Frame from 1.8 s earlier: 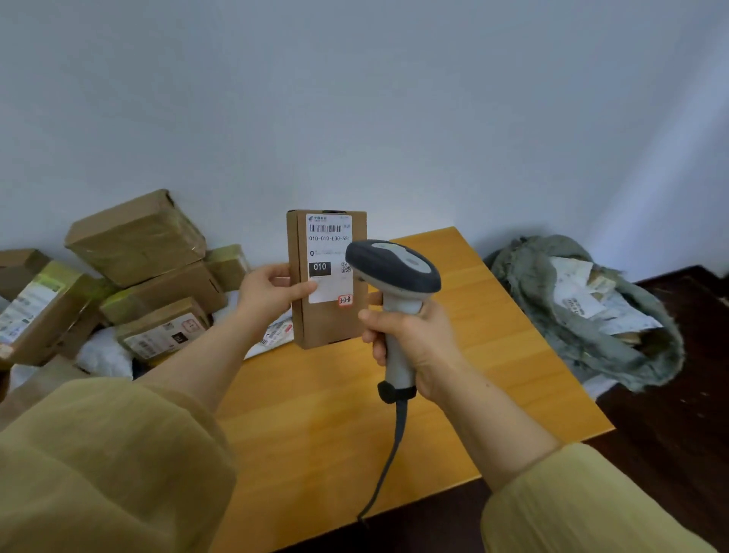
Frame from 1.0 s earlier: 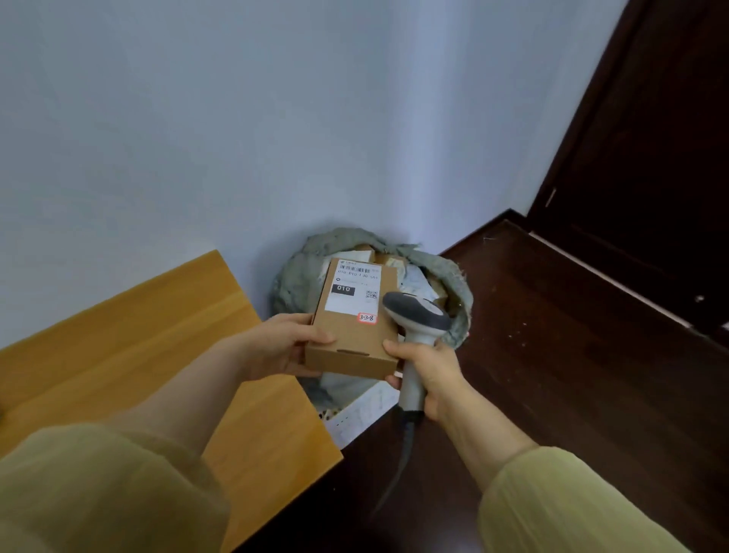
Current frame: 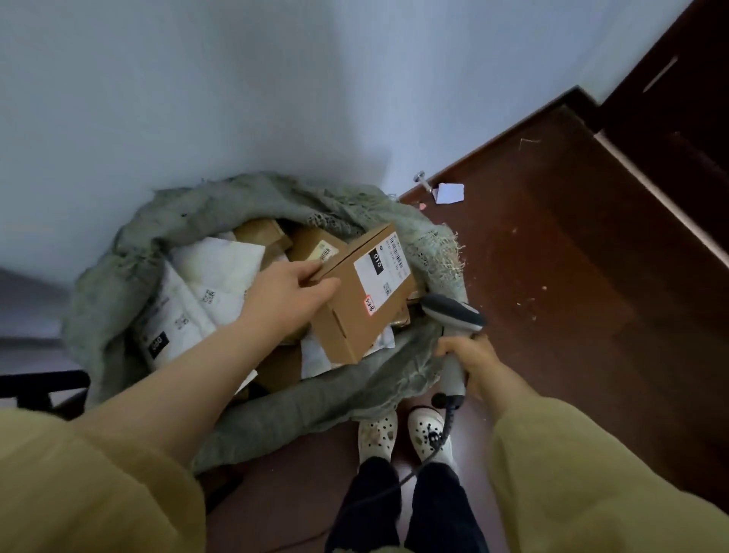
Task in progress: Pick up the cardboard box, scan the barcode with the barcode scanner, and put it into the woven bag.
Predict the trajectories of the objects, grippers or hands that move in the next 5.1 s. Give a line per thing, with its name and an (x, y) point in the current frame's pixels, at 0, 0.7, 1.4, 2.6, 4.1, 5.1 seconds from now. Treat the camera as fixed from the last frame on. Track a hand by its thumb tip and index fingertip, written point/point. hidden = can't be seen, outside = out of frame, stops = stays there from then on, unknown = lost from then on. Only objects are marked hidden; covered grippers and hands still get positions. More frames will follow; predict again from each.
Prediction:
gray and black barcode scanner: (454, 336) (501, 183) outside (314, 128) (331, 188) (443, 308)
brown cardboard box with red sticker: (361, 292) (340, 297) (248, 248) (376, 288) stops
gray-green woven bag: (262, 314) (271, 289) (50, 323) (186, 294) (147, 278) (222, 362)
left hand: (335, 274)/(324, 255) (306, 247)/(308, 257) (12, 127)/(11, 145) (85, 246)/(88, 258) (19, 182)/(2, 163) (268, 532)/(245, 498)
right hand: (442, 364)/(458, 346) (456, 211)/(472, 180) outside (277, 166)/(283, 142) (300, 221)/(306, 193) (403, 339)/(412, 317)

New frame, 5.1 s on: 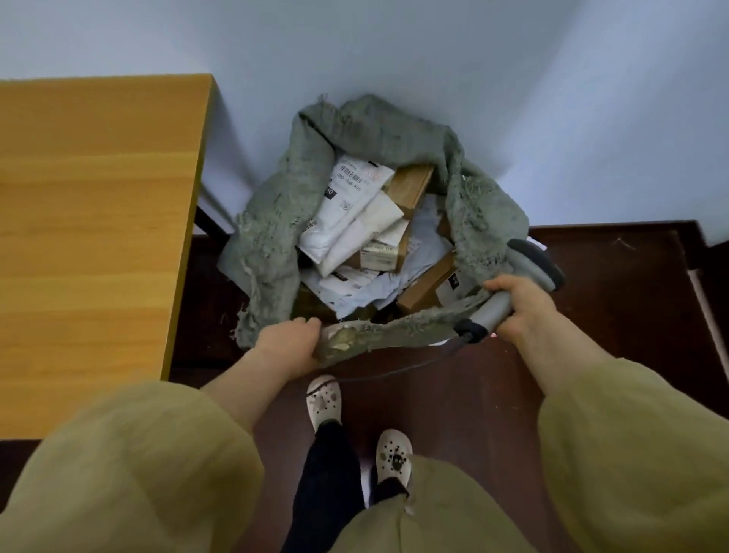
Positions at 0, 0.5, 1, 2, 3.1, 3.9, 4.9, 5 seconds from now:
gray and black barcode scanner: (515, 285) (489, 332) (303, 343) outside outside outside outside outside
gray-green woven bag: (374, 228) (373, 239) (380, 199) stops
left hand: (321, 358)/(314, 333) (315, 360)/(348, 326) (221, 365)/(216, 298) outside outside outside outside outside
right hand: (478, 289)/(484, 286) (458, 347)/(467, 330) (272, 372)/(271, 350) outside outside outside outside unknown

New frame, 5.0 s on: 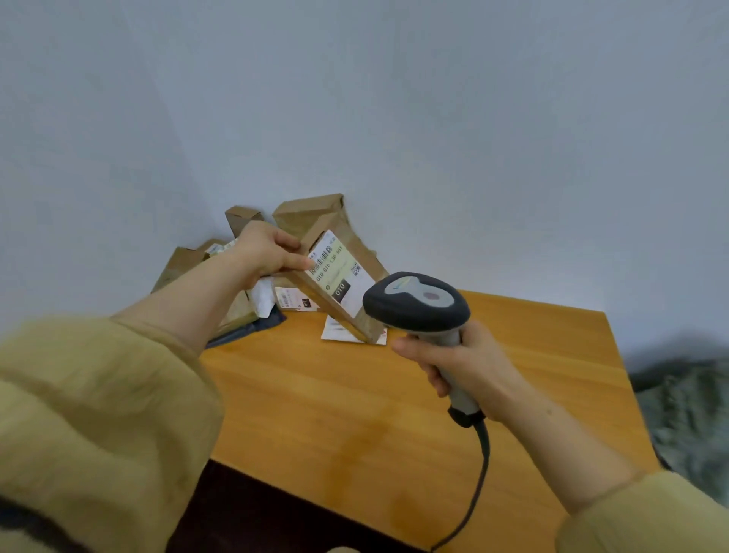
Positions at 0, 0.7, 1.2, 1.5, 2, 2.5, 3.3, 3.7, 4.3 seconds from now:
gray and black barcode scanner: (431, 331) (441, 323) (443, 320) (453, 317) (669, 430) outside outside outside outside
flat cardboard box with yellowish label: (337, 277) (348, 277) (357, 278) (376, 276) (593, 355) outside outside outside outside
left hand: (315, 266)/(302, 248) (328, 258)/(315, 244) (338, 257)/(327, 246) (354, 256)/(341, 246) (536, 345)/(520, 345) outside outside outside (680, 468)/(678, 406)
right hand: (391, 342)/(416, 361) (414, 347)/(427, 337) (420, 341)/(432, 337) (424, 336)/(434, 332) (618, 413)/(628, 413) outside outside outside outside

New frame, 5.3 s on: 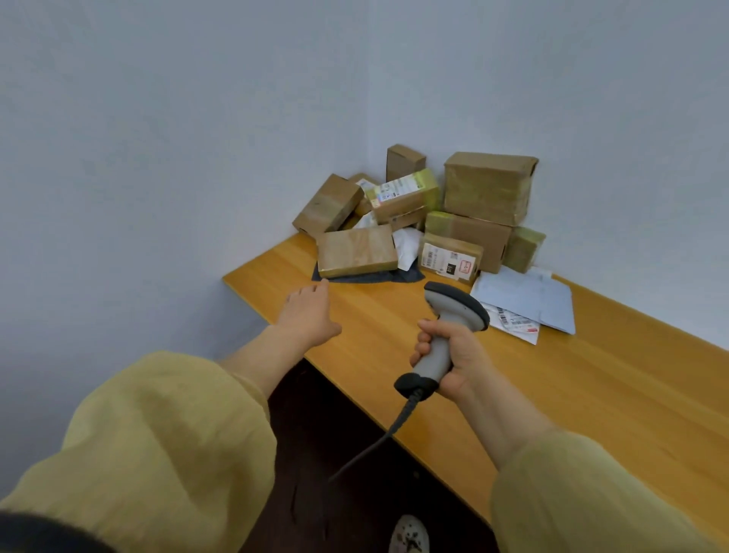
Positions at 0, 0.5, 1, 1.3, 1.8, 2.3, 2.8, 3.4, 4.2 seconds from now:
gray and black barcode scanner: (445, 334) (416, 255) (408, 263) (395, 252) (421, 261) (438, 291) (421, 278) (425, 272) (684, 465)
flat tape-covered cardboard box: (357, 251) (357, 251) (362, 247) (354, 219) (379, 229) (374, 247) (360, 239) (370, 230) (577, 330)
left hand: (341, 323)/(323, 276) (350, 272)/(333, 232) (355, 270)/(353, 221) (347, 217)/(359, 227) (354, 225)/(367, 217) (368, 213)/(355, 198) (394, 194)/(384, 191) (404, 185)/(395, 183) (549, 279)/(538, 281)
right hand: (412, 329)/(420, 329) (392, 252)/(399, 253) (389, 260)/(393, 260) (375, 242)/(381, 244) (393, 253)/(403, 249) (407, 287)/(413, 291) (391, 293)/(405, 274) (397, 285)/(414, 266) (639, 426)/(644, 431)

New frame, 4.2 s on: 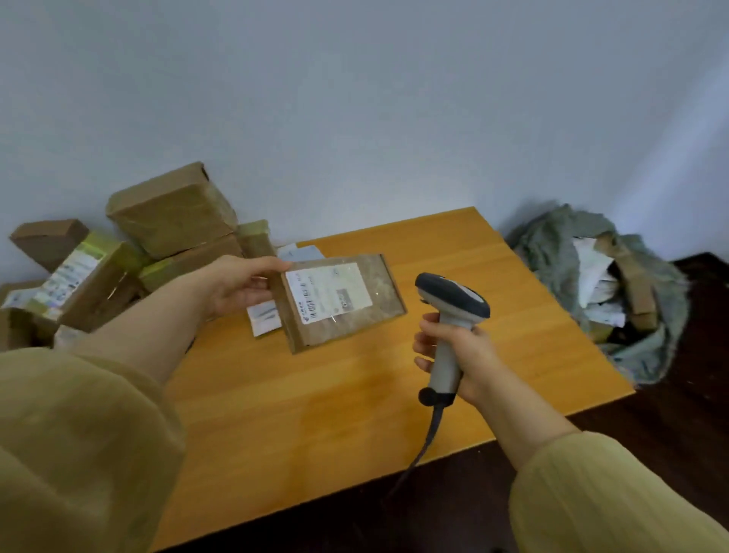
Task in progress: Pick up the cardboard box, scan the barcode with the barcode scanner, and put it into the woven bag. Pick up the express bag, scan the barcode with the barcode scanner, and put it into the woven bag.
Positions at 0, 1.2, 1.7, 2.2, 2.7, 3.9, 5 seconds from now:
gray and black barcode scanner: (450, 328) outside (721, 253) (710, 279) (584, 292) (381, 251) (450, 270)
flat tape-covered cardboard box: (338, 299) (615, 248) (599, 236) stops
light gray express bag: (298, 255) (298, 255) (298, 255) (298, 255) (298, 255) (298, 271) (355, 290)
left hand: (291, 271)/(287, 274) (615, 253)/(607, 253) (610, 244)/(595, 249) (623, 269)/(605, 242) (478, 330)/(440, 294) (312, 289)/(292, 265) (332, 284)/(332, 276)
right hand: (417, 327)/(421, 326) outside (696, 251)/(699, 251) (685, 278)/(693, 281) (556, 302)/(572, 302) (359, 253)/(360, 255) (432, 284)/(430, 284)

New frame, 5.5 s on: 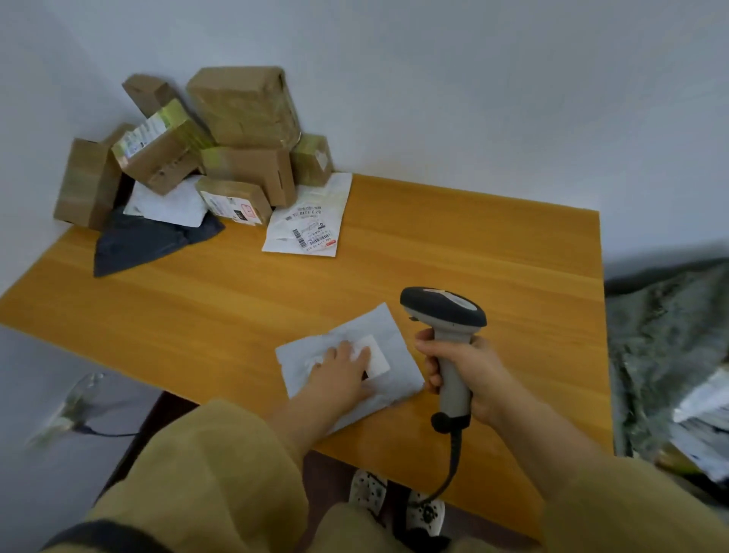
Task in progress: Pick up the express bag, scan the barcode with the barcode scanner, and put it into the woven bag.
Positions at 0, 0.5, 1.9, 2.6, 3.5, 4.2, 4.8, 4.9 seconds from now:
gray and black barcode scanner: (449, 340) (433, 343) (424, 335) (412, 340) outside outside (687, 390) (622, 363)
light gray express bag: (351, 365) (367, 361) (337, 267) (335, 269) (691, 385) outside outside hidden
left hand: (372, 385)/(367, 345) (350, 354)/(313, 330) (318, 233)/(313, 237) (320, 233)/(314, 242) (702, 365)/(708, 359) outside (539, 313)/(534, 278) (476, 306)/(467, 273)
right hand: (413, 345)/(417, 346) (398, 347)/(403, 348) (382, 343)/(395, 354) (371, 345)/(383, 358) outside outside (639, 367)/(649, 373) (576, 349)/(581, 352)

